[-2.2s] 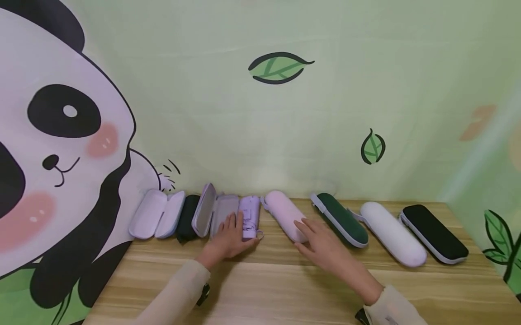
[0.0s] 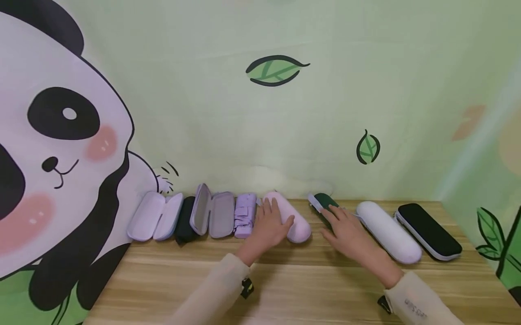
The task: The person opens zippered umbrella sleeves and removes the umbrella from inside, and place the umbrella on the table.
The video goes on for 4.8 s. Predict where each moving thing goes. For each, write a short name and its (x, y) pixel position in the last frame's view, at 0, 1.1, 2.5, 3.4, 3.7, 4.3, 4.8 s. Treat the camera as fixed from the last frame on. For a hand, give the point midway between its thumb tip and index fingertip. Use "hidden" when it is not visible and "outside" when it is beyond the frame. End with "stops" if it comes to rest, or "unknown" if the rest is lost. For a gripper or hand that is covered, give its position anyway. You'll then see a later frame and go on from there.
pink zippered umbrella case: (288, 218) (284, 218) (293, 251) (294, 262) (294, 261) (294, 260) (292, 256)
left hand: (277, 203) (283, 204) (289, 249) (289, 263) (289, 262) (289, 260) (286, 252)
right hand: (314, 214) (316, 208) (305, 228) (306, 239) (305, 236) (302, 231) (302, 232)

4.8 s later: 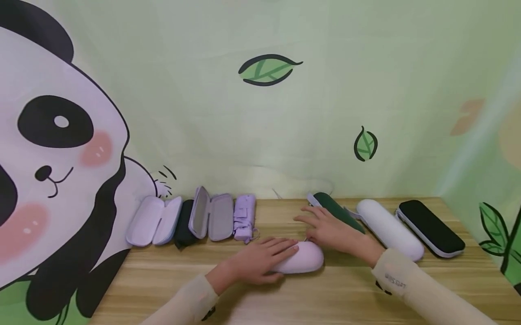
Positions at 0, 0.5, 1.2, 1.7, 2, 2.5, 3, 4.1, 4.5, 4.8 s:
pink zippered umbrella case: (293, 257) (292, 256) (290, 249) (291, 245) (290, 243) (289, 240) stops
left hand: (287, 254) (286, 249) (285, 242) (284, 237) (283, 235) (284, 229) (285, 228) (288, 249) stops
right hand: (303, 232) (309, 233) (315, 232) (313, 234) (311, 234) (303, 233) (301, 233) (303, 229) (305, 231) (303, 233)

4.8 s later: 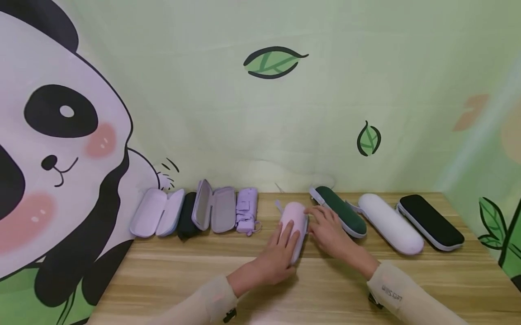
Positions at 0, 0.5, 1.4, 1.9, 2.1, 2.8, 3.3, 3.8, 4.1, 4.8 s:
pink zippered umbrella case: (291, 232) (291, 232) (294, 242) (293, 249) (292, 243) (291, 236) stops
left hand: (290, 241) (291, 240) (297, 251) (297, 248) (297, 241) (299, 232) (299, 229) (299, 228) (300, 227) (285, 232)
right hand: (304, 227) (303, 235) (311, 238) (310, 237) (317, 236) (324, 235) (326, 230) (323, 229) stops

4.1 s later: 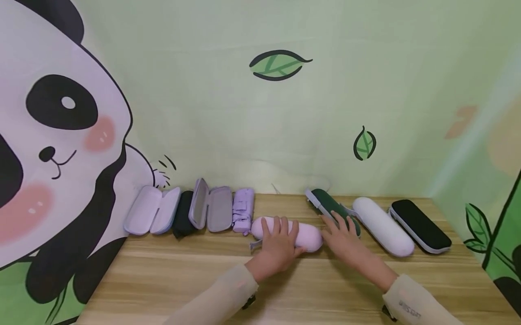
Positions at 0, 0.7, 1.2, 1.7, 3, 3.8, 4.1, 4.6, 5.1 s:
pink zippered umbrella case: (287, 235) (286, 234) (285, 233) (287, 231) (286, 229) (289, 235) (293, 251) (293, 248) (293, 234)
left hand: (296, 228) (282, 233) (280, 229) (281, 228) (277, 230) (280, 231) (283, 238) (307, 256) (301, 245)
right hand: (319, 232) (316, 231) (315, 231) (308, 234) (289, 226) (314, 217) (316, 218) (315, 221) (318, 223)

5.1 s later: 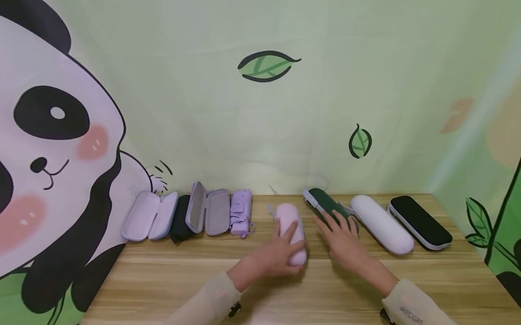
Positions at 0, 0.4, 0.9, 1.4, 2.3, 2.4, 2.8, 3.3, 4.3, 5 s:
pink zippered umbrella case: (291, 235) (293, 235) (290, 236) (286, 231) (284, 228) (284, 228) (285, 228) (285, 228) hidden (274, 230)
beige folded umbrella: hidden (299, 237) (299, 237) (300, 232) (298, 228) (300, 228) (300, 228) (301, 228) (317, 230) (314, 237)
left hand: (298, 246) (280, 229) (276, 246) (283, 240) (280, 234) unknown
right hand: (315, 223) (308, 222) (303, 220) (297, 217) (288, 212) (289, 212) (289, 211) (291, 211) (306, 212) (302, 221)

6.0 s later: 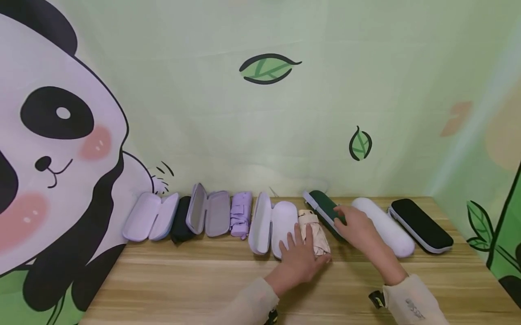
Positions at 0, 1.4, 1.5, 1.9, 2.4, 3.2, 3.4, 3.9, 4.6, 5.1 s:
pink zippered umbrella case: (273, 227) (263, 215) stops
beige folded umbrella: (313, 235) (294, 218) stops
dark green zippered umbrella case: (331, 215) (331, 215) (331, 215) (334, 215) (330, 217) (327, 220) (327, 222) (332, 238) (313, 269) hidden
left hand: (311, 232) (312, 212) (322, 210) (343, 206) (336, 209) (329, 209) (330, 211) (337, 237) (309, 269) unknown
right hand: (325, 211) (345, 212) (350, 210) (359, 208) (359, 208) (351, 210) (351, 210) (350, 211) (324, 237) (318, 243)

